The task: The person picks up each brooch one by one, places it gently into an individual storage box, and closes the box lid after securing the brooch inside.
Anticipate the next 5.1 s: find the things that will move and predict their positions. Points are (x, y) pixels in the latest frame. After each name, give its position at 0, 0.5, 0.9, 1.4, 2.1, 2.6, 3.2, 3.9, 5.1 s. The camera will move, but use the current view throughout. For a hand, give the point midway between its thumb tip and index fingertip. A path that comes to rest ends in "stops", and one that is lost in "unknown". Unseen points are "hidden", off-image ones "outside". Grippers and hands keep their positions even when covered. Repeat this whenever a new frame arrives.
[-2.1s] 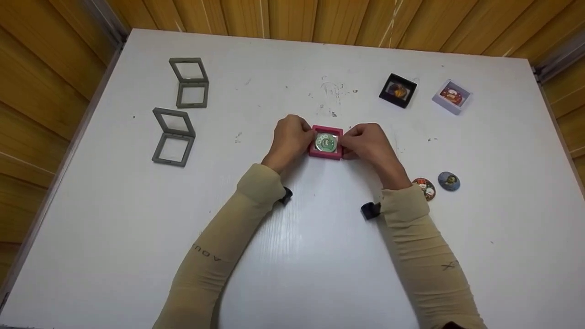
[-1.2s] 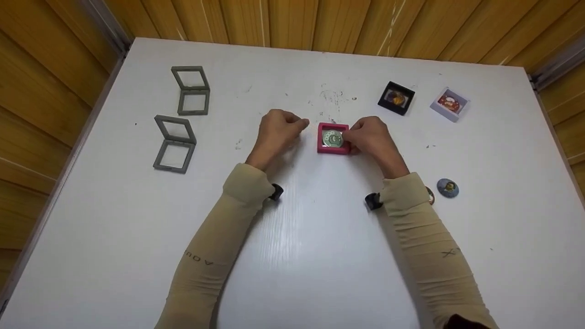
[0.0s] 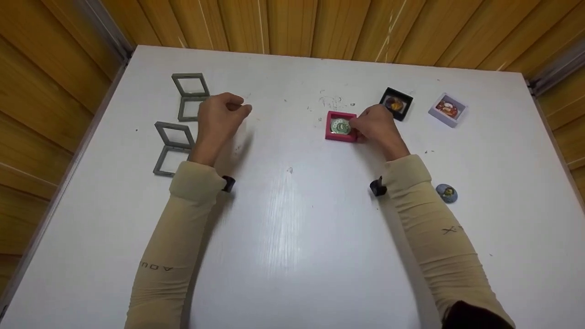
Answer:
pink display box with green brooch: (341, 127) (341, 120) (346, 114) (348, 110) (349, 103) stops
gray hinged display box: (174, 154) (174, 154) (174, 154) (174, 154) (176, 153) (178, 153) (178, 152) (187, 150) (210, 155)
left hand: (250, 107) (212, 97) (196, 100) (177, 110) (177, 128) (175, 133) (174, 133) (183, 131) (207, 136)
right hand: (359, 128) (359, 121) (364, 116) (367, 112) (371, 105) (370, 102) (371, 104) (380, 109) (423, 135)

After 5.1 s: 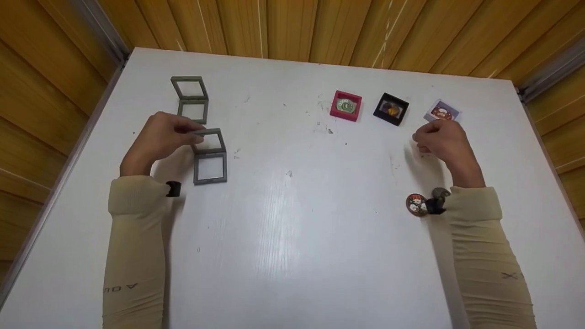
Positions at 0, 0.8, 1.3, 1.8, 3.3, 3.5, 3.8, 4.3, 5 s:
gray hinged display box: (210, 158) (220, 159) (227, 159) (231, 160) (237, 161) (239, 161) (246, 161) (259, 161) (278, 160)
round blue brooch: (441, 195) (441, 195) (442, 197) (441, 196) (443, 183) (442, 180) (434, 175) (418, 168) (399, 165)
left hand: (207, 139) (218, 141) (224, 142) (228, 142) (235, 143) (237, 143) (245, 143) (259, 144) (277, 143)
right hand: (420, 139) (456, 174) (452, 192) (449, 196) (453, 181) (451, 178) (443, 172) (426, 165) (405, 162)

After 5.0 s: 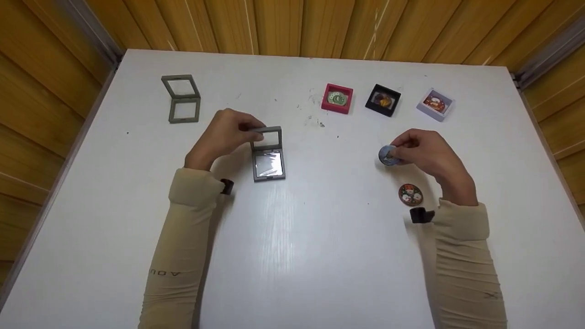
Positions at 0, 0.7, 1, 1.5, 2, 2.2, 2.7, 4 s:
gray hinged display box: (268, 154) (282, 155) (286, 157) (294, 159) (301, 162) (304, 162) (308, 163) (314, 164)
round blue brooch: (389, 155) (364, 156) (358, 157) (347, 156) (338, 158) (335, 160) (329, 162) (316, 172)
left hand: (267, 138) (282, 139) (287, 140) (296, 142) (305, 144) (307, 144) (312, 145) (316, 145)
right hand: (396, 152) (371, 153) (364, 154) (353, 154) (346, 156) (341, 156) (335, 160) (322, 168)

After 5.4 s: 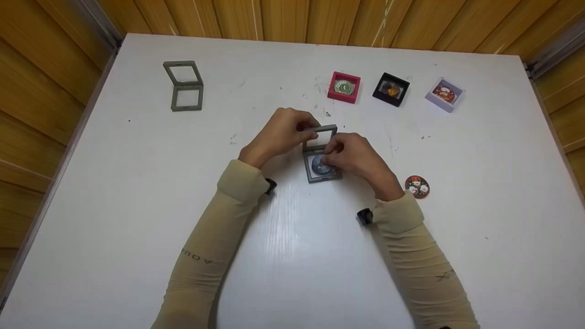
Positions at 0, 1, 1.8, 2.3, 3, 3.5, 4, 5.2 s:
left hand: (322, 136) (324, 137) (325, 138) (325, 141) (325, 155) (323, 162) (321, 169) (315, 150)
right hand: (330, 161) (343, 158) stops

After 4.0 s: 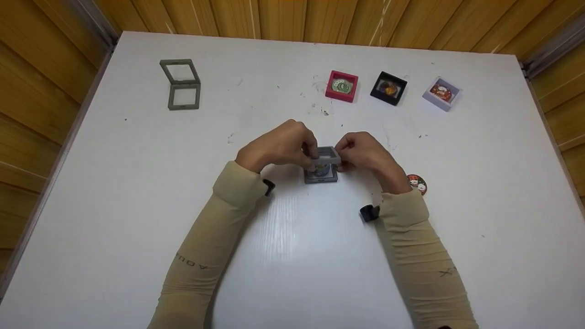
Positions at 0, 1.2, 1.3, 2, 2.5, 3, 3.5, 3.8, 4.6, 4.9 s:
left hand: (319, 168) (313, 149) (310, 153) (311, 155) (312, 152) (312, 153) stops

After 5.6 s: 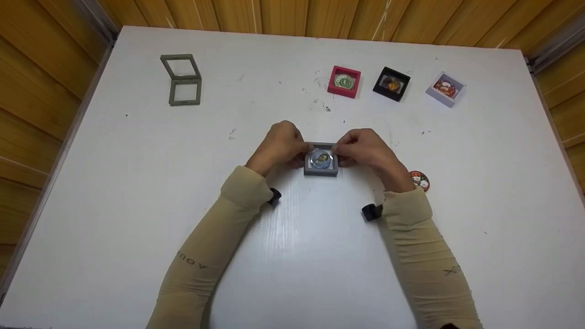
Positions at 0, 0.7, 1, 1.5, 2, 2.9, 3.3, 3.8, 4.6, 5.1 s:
gray hinged display box: (321, 159) (320, 159) (321, 159) (321, 159) (321, 159) (321, 160) (323, 158) (326, 157) (348, 144) (365, 136)
round blue brooch: (321, 159) (321, 159) (321, 158) (321, 158) (321, 159) (322, 159) (324, 157) (327, 156) (349, 143) (365, 136)
left hand: (313, 154) (313, 155) (314, 155) (313, 156) (313, 155) (313, 155) (315, 155) (315, 150) (282, 116) (256, 95)
right hand: (339, 153) (339, 154) (339, 154) (339, 154) (340, 154) (341, 153) (342, 151) (345, 149) (367, 136) (384, 130)

